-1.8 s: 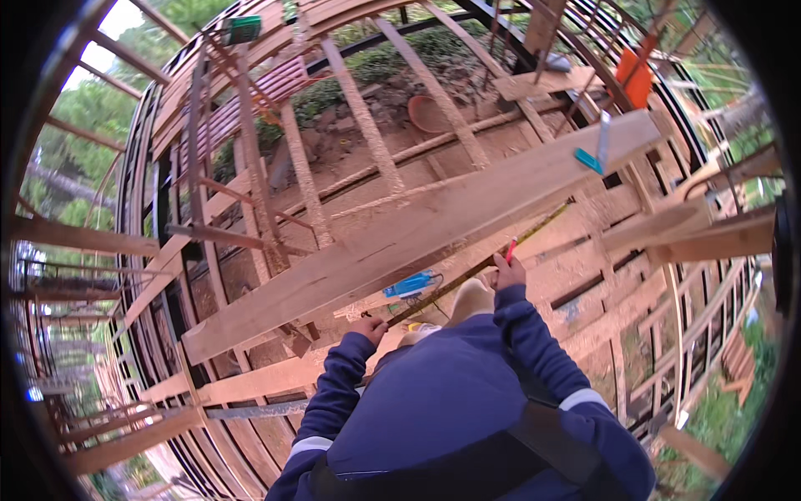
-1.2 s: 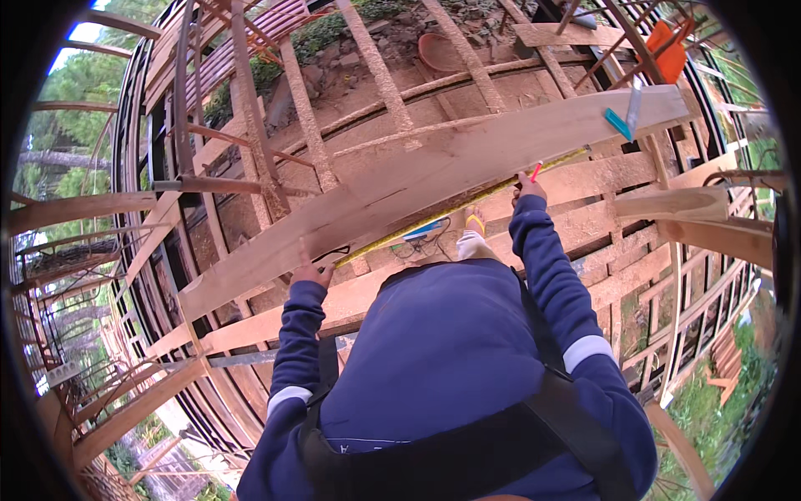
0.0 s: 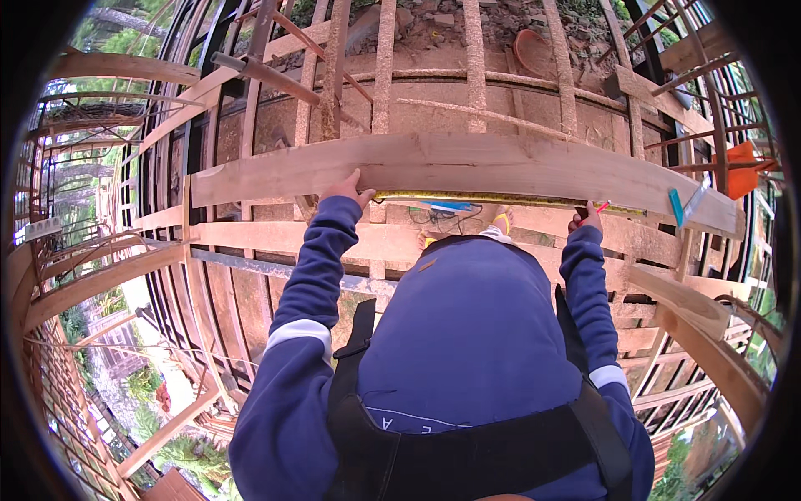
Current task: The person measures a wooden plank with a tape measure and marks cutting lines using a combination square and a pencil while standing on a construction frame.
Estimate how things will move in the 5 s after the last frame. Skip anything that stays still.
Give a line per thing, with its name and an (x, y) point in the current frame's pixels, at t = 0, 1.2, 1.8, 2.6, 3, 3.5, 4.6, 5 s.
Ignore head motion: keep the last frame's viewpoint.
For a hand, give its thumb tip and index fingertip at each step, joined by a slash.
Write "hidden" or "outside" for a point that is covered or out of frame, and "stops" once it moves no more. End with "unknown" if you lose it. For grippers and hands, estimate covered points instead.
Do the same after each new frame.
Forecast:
yellow tape measure: (488, 198) (518, 184) (517, 184) (503, 181) (493, 180) (465, 179) (403, 180) (402, 180)
red pencil: (602, 208) (593, 192) (594, 196) (589, 196) (577, 205) (500, 162) (432, 167) (431, 166)
left hand: (373, 191)/(355, 169) (371, 176)/(357, 168) (370, 177)/(356, 171) (372, 176)/(357, 173) (376, 176)/(361, 173) (378, 177)/(363, 173) (360, 177)/(338, 170) (362, 175)/(341, 168)
right hand: (589, 199)/(587, 206) (582, 185)/(579, 199) (582, 187)/(580, 198) (576, 190)/(576, 202) (563, 206)/(561, 208) (491, 160)/(482, 165) (421, 173)/(423, 154) (421, 171)/(425, 153)

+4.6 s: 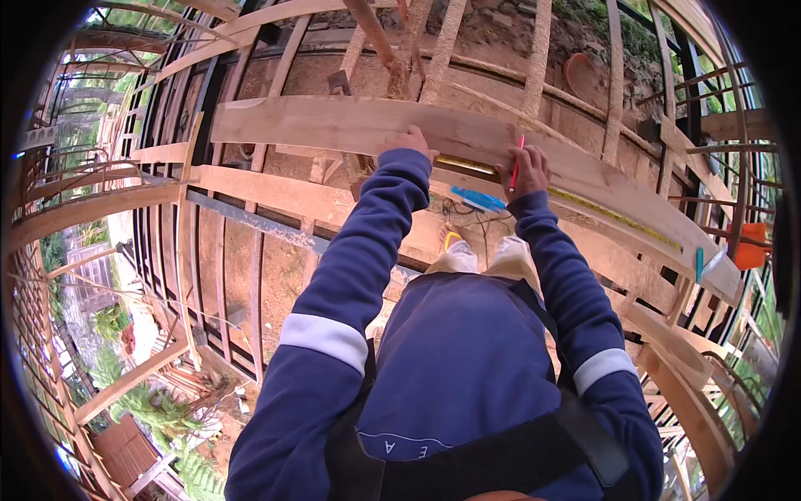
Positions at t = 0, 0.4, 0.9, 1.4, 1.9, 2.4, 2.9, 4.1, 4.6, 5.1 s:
yellow tape measure: (482, 168) (482, 168) (543, 187) (539, 186) (538, 187) (539, 186) (554, 194) hidden (396, 285) hidden
red pencil: (517, 164) (519, 163) (486, 162) (487, 159) (487, 160) (488, 159) (512, 172) hidden hidden (540, 257)
metal square with teal handle: (707, 266) (707, 266) (707, 266) (707, 266) (707, 266) (707, 266) (707, 266) (707, 266) (707, 266) (529, 175)
left hand: (433, 150)/(409, 136) (437, 149)/(413, 135) (437, 152)/(417, 136) (438, 148)/(418, 136) (430, 146)/(418, 135) (438, 148)/(417, 135) (437, 148)/(417, 133) (396, 315)/(393, 318) (400, 283)/(397, 289) (383, 148)/(384, 135)
right hand: (502, 167)/(513, 149) (505, 165)/(517, 148) (470, 155)/(469, 155) (466, 154)/(469, 155) (466, 154)/(469, 154) (467, 153)/(470, 153) (493, 157)/(494, 156) (691, 269)/(682, 270) (706, 275)/(701, 274) (531, 223)/(532, 227)

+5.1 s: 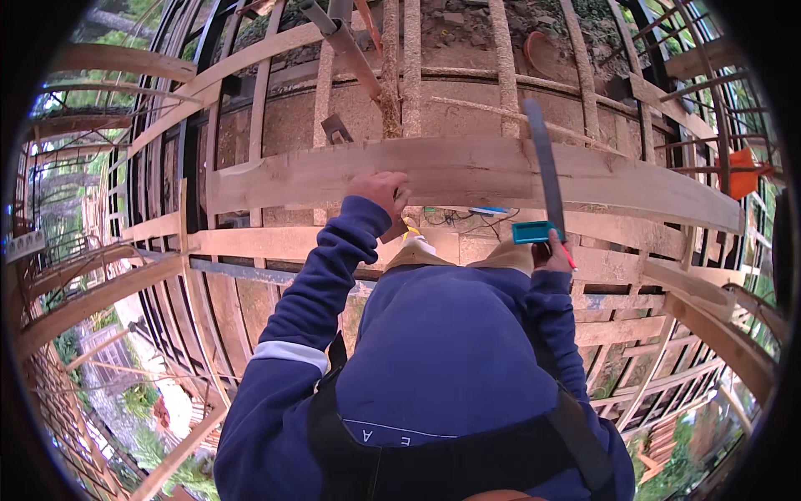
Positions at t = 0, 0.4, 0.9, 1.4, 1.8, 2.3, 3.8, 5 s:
red pencil: (567, 257) (479, 230) (474, 228) (476, 231) (476, 230) (505, 222) (495, 245) (347, 228)
metal square with teal handle: (546, 188) (467, 163) (463, 155) (461, 154) (461, 152) (462, 150) (461, 150) (569, 180)
left hand: (406, 192)/(403, 179) (429, 224)/(457, 177) (425, 213)/(461, 172) (426, 216)/(463, 175) (427, 215)/(464, 175) (426, 214)/(463, 175) (424, 216)/(462, 173) (330, 237)/(341, 206)
right hand: (553, 229)/(554, 232) (464, 207)/(466, 206) (458, 207)/(456, 202) (459, 210)/(458, 204) (459, 210)/(458, 204) (500, 202)/(496, 195) (488, 234)/(487, 235) (329, 230)/(336, 227)

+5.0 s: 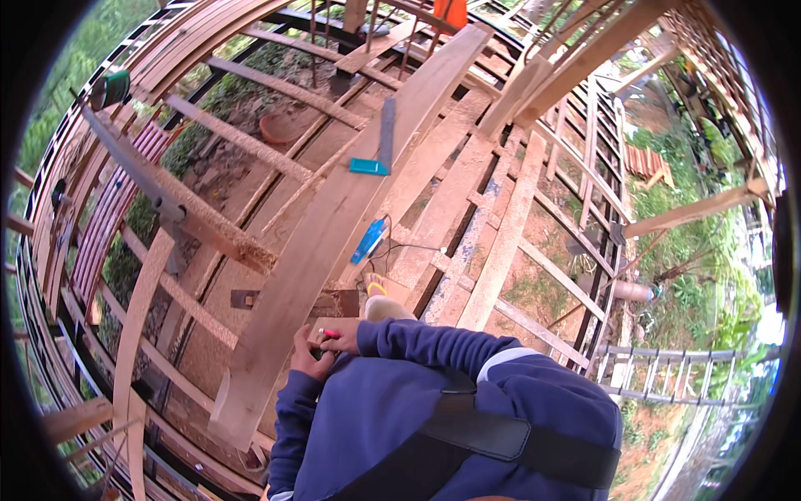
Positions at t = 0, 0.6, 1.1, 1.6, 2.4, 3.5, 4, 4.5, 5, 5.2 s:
yellow tape measure: (315, 351) (349, 304) (337, 307) (308, 337) (292, 355) (285, 376) (288, 365) (296, 347) stops
red pencil: (329, 333) (426, 202) (356, 299) (336, 303) (325, 308) (332, 296) (327, 299) (322, 309) stops
left hand: (329, 350)/(308, 328) (300, 392)/(300, 393) (286, 411)/(289, 414) (265, 437)/(265, 440) (253, 448)/(249, 449) stops
right hand: (322, 348)/(323, 344) (404, 209)/(409, 217) (340, 299)/(346, 306) (318, 307)/(328, 313) (307, 313)/(317, 319) (315, 303)/(321, 311) (313, 305)/(323, 311) (308, 314)/(315, 317) stops

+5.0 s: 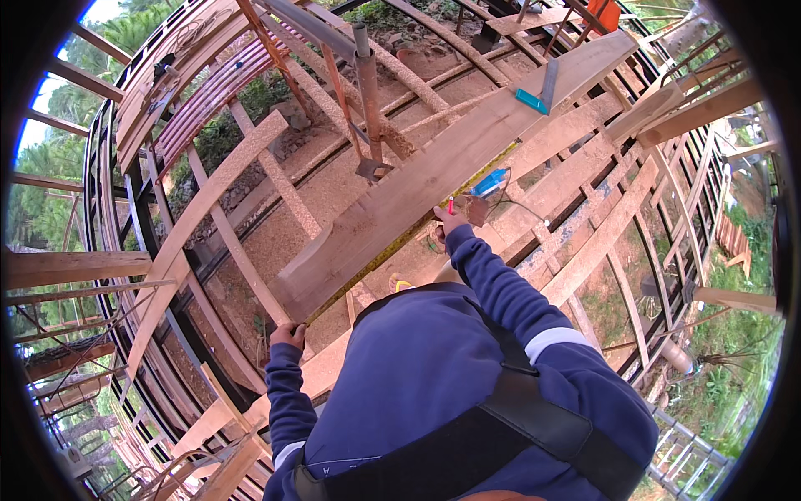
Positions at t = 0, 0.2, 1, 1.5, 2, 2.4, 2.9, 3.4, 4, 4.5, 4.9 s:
yellow tape measure: (407, 234) (406, 234) (410, 232) (405, 228) (406, 225) (404, 222) (404, 223) (403, 221) (409, 207) (413, 198) (416, 199)
red pencil: (451, 207) (451, 207) (453, 207) (445, 201) (442, 201) (441, 202) (440, 202) (434, 203) (433, 204) (448, 254) (466, 252)
left hand: (303, 325)/(298, 326) (303, 324)/(298, 326) (303, 324)/(298, 325) (297, 320)/(293, 323) (297, 318)/(292, 323) (298, 318)/(293, 324) (297, 317)/(293, 323) (296, 317)/(290, 322) (296, 309)/(292, 315) (314, 293)/(310, 300) (320, 290)/(316, 297)
right hand: (435, 205)/(437, 214) (436, 204)/(437, 213) (436, 205)/(440, 211) (428, 199)/(429, 211) (426, 197)/(427, 212) (426, 197)/(426, 212) (426, 197)/(426, 212) (421, 202)/(425, 215) (419, 202)/(424, 219) (444, 259)/(442, 258) (458, 258)/(458, 263)

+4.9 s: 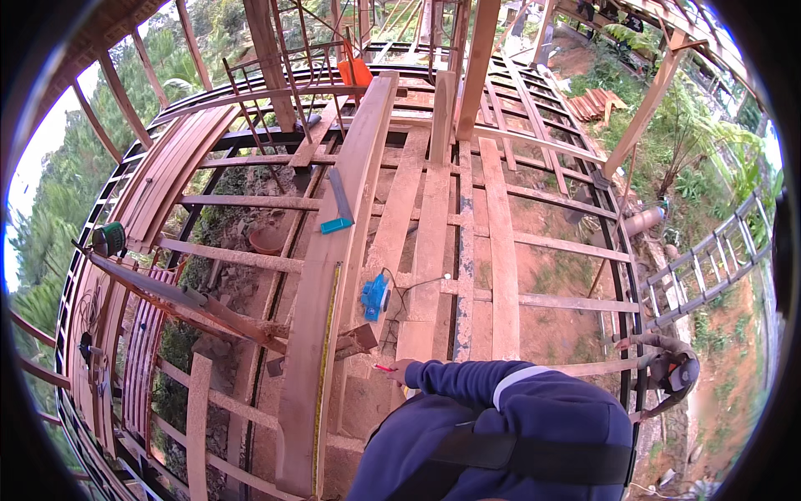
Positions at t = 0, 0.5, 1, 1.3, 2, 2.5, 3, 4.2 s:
yellow tape measure: (324, 361) (322, 369) (325, 411) (323, 416) (324, 397) (322, 386) (323, 417) (320, 420)
red pencil: (386, 368) (354, 422) (330, 438) (317, 464) (309, 474) (300, 474) (308, 466) (308, 469)
left hand: (316, 470)/(318, 477) (310, 490)/(313, 494) (320, 489)/(319, 494) (322, 489)/(320, 492) (320, 491)/(321, 498) (317, 492)/(317, 496) stops
right hand: (383, 377)/(388, 380) (356, 432)/(363, 428) (321, 450)/(326, 448) (314, 478)/(315, 476) (309, 486)/(310, 483) (304, 487)/(303, 484) (311, 483)/(312, 478) (311, 483)/(311, 478)

